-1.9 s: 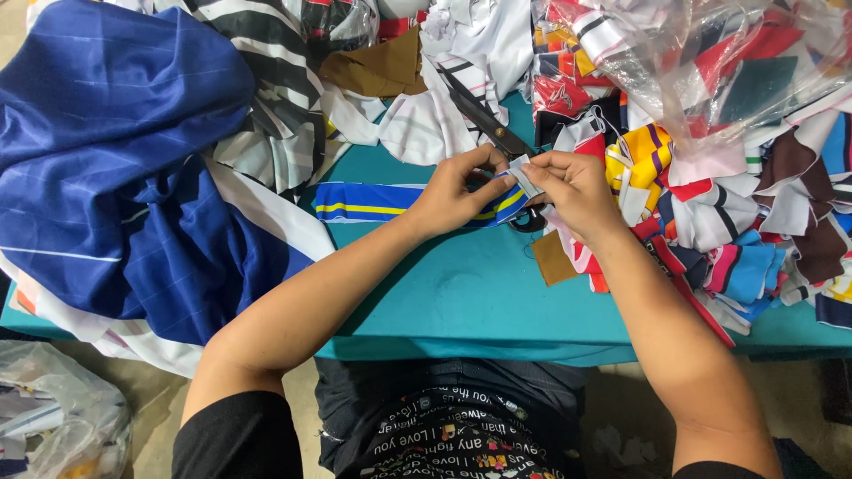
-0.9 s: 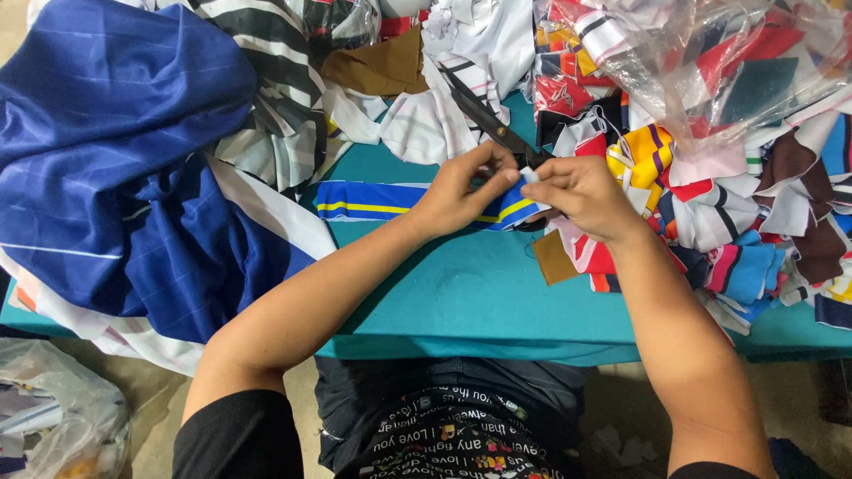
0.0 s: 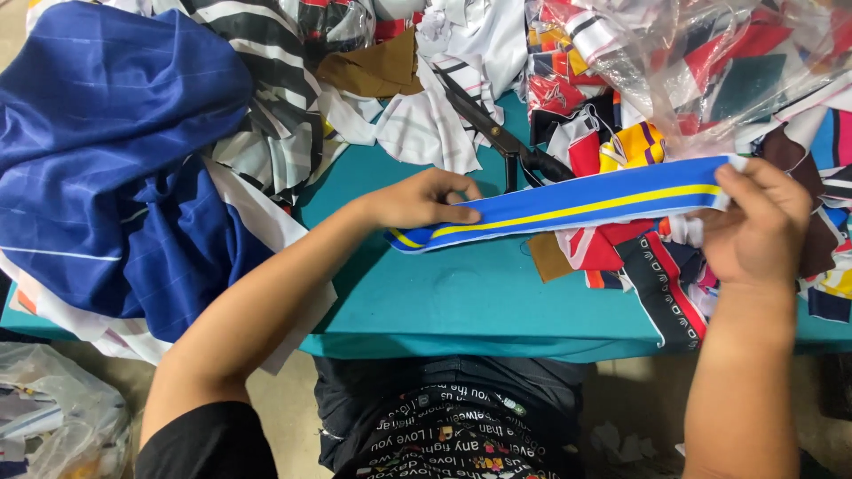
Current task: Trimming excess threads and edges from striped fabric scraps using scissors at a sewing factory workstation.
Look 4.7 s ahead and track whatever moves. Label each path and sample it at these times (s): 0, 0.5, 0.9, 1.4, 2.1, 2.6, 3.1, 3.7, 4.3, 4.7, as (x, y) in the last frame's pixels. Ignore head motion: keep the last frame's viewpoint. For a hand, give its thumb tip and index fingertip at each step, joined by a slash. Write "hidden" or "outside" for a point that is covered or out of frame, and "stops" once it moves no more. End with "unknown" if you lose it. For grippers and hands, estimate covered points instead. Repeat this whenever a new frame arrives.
blue fabric strip with yellow stripe: (566, 204) (564, 197) (553, 193) (554, 184) (557, 199) (535, 220) (471, 221) (453, 229) (438, 217) (447, 192)
left hand: (477, 218)/(481, 219) (417, 206)/(418, 216) (401, 195)/(402, 183) (392, 172)/(386, 156) (390, 167)/(403, 171) (393, 169)/(407, 166) (404, 181)/(416, 163) (412, 173)/(416, 174) (403, 185)/(413, 166) (412, 146)/(429, 134)
right hand: (720, 170)/(722, 181) (724, 178)/(725, 185) (709, 182)/(718, 192) (709, 181)/(718, 190) (710, 187)/(719, 201) (664, 170)/(657, 173) (459, 177)/(462, 176) (419, 181)/(412, 186) (411, 190)/(414, 156) (432, 172)/(434, 166)

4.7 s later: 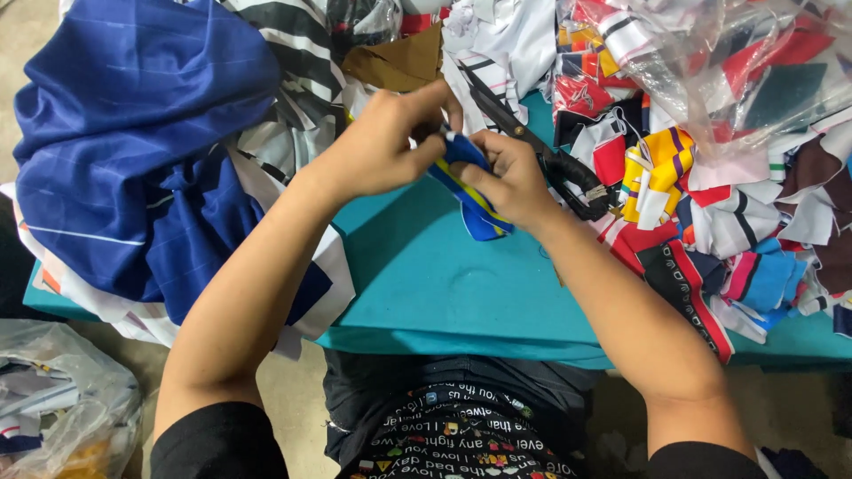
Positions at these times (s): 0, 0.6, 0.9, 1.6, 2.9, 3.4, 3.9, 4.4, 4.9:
blue fabric strip with yellow stripe: (470, 189) (480, 182) (475, 183) (451, 156) (416, 136) (438, 160) (450, 170) (451, 164) (452, 156)
left hand: (439, 141)/(456, 129) (466, 126)/(474, 125) (462, 146)/(469, 135) (431, 107)/(427, 104) (391, 74)/(399, 80) (451, 124)/(450, 123) (465, 143)/(476, 130) (453, 132)/(458, 128) (446, 121)/(447, 119)
right hand: (455, 168)/(457, 163) (463, 155)/(475, 163) (454, 159)/(466, 164) (454, 167)/(456, 139) (441, 182)/(447, 151) (441, 162)/(464, 159) (473, 137)/(474, 145) (478, 137)/(473, 145) (478, 133)/(476, 144)

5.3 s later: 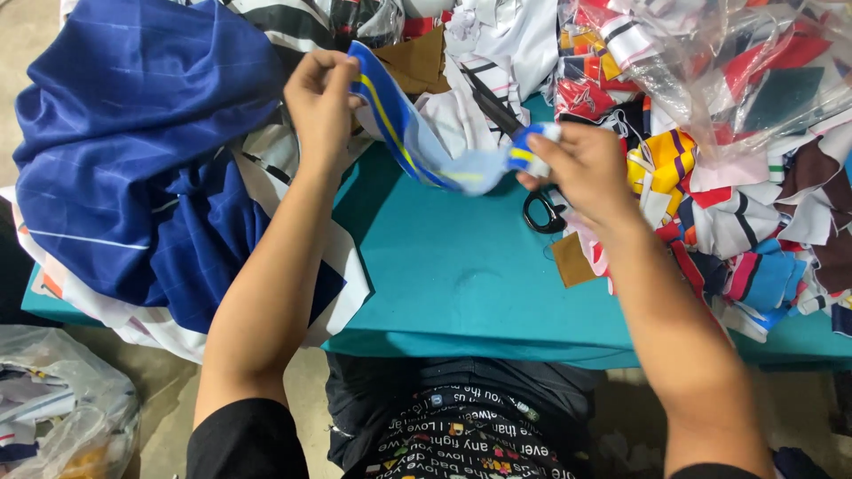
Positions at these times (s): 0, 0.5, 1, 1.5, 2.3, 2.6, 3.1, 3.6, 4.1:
blue fabric strip with yellow stripe: (437, 165) (499, 139) (504, 148) (514, 150) (514, 219) (503, 197) (501, 209) (501, 210) (502, 201)
left hand: (351, 60)/(354, 70) (340, 58)/(349, 63) (357, 68)/(368, 79) (362, 83)/(386, 99) (440, 118)/(452, 129) (468, 121)/(480, 132) (499, 148)/(490, 159) (497, 175)/(491, 165) (492, 161)/(489, 162)
right hand: (529, 140)/(522, 143) (645, 201)/(638, 193) (653, 204)/(650, 193) (664, 198)/(659, 191) (614, 151)/(611, 150) (562, 162)/(536, 143) (516, 158)/(507, 155) (500, 159)/(495, 158) (499, 162)/(497, 150)

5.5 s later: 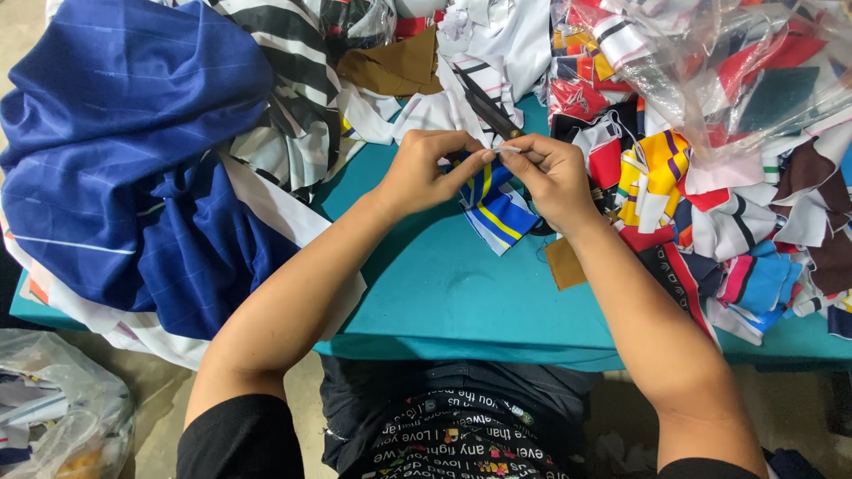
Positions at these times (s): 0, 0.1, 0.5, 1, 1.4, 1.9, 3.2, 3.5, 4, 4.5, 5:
blue fabric strip with yellow stripe: (494, 204) (494, 203) (493, 203) (493, 200) (494, 206) (492, 198) (529, 121) (530, 160) (492, 194) (515, 113) (453, 147)
left hand: (489, 152)/(486, 156) (492, 162)/(485, 155) (487, 162)/(482, 163) (480, 141)/(478, 159) (491, 173)/(482, 166) (489, 153)/(485, 150) (538, 47)/(538, 52) (527, 134)/(526, 128) (476, 170)/(474, 166) (493, 44)/(489, 57) (411, 99)/(415, 103)
right hand: (499, 147)/(494, 147) (500, 149)/(493, 150) (501, 145)/(494, 149) (502, 149)/(490, 152) (496, 155)/(485, 156) (495, 171)/(503, 149) (510, 164)/(504, 180) (507, 173)/(504, 172) (498, 190)/(498, 198) (527, 149)/(517, 154) (497, 166)/(501, 185)

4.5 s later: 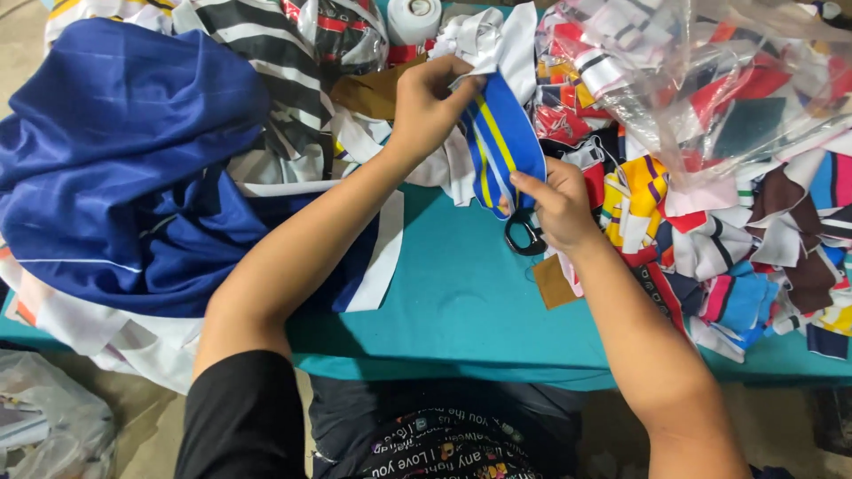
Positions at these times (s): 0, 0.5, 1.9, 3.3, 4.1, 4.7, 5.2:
blue fabric strip with yellow stripe: (499, 140) (440, 172) (436, 177) (463, 188) (469, 189) (460, 183) (461, 175)
left hand: (478, 76)/(474, 87) (399, 126)/(404, 130) (385, 130)/(390, 139) (401, 170)/(400, 172) (418, 171)/(420, 170) (407, 159)/(406, 158) (396, 150)/(392, 148)
right hand: (512, 174)/(503, 178) (483, 190)/(487, 208) (480, 207)/(482, 210) (513, 172)/(516, 183) (515, 179)/(524, 188) (514, 181)/(513, 185) (513, 181)/(523, 179)

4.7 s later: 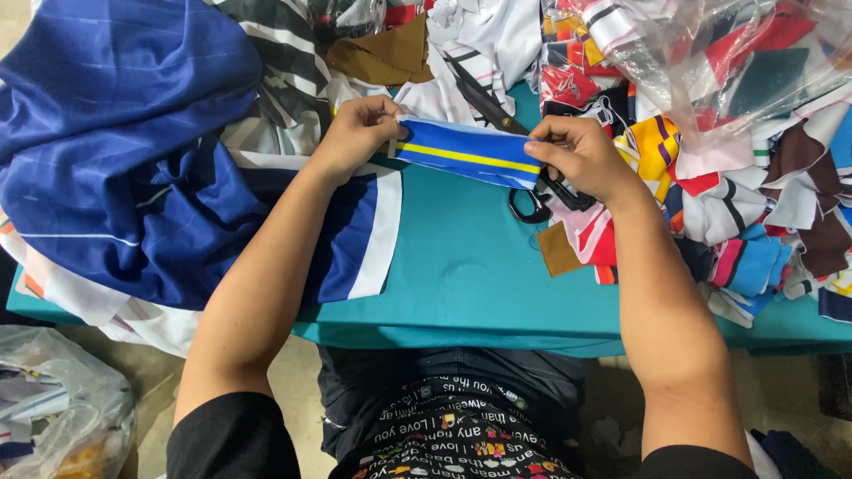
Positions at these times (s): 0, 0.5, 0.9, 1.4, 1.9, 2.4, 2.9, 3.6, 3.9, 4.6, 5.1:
blue fabric strip with yellow stripe: (469, 150) (469, 142) (469, 134) (478, 137) (495, 164) (502, 163) (497, 171) (527, 146) (519, 148) (476, 160) (476, 180)
left hand: (413, 127)/(413, 125) (402, 117)/(397, 114) (402, 118)/(404, 115) (416, 130)/(419, 126) (437, 192)/(440, 190) (494, 162)/(490, 126) (528, 118)/(525, 129) (529, 167)/(542, 112) (550, 158)/(536, 127) (462, 174)/(466, 150) (465, 190)/(460, 171)
right hand: (524, 147)/(523, 152) (523, 148)/(534, 146) (533, 132)/(534, 116) (543, 120)/(540, 113) (546, 122)/(544, 121) (542, 126)/(538, 124) (539, 127)/(539, 129) (548, 124)/(541, 124) (550, 117)/(542, 120) (528, 128)/(523, 125) (516, 167)/(509, 154)

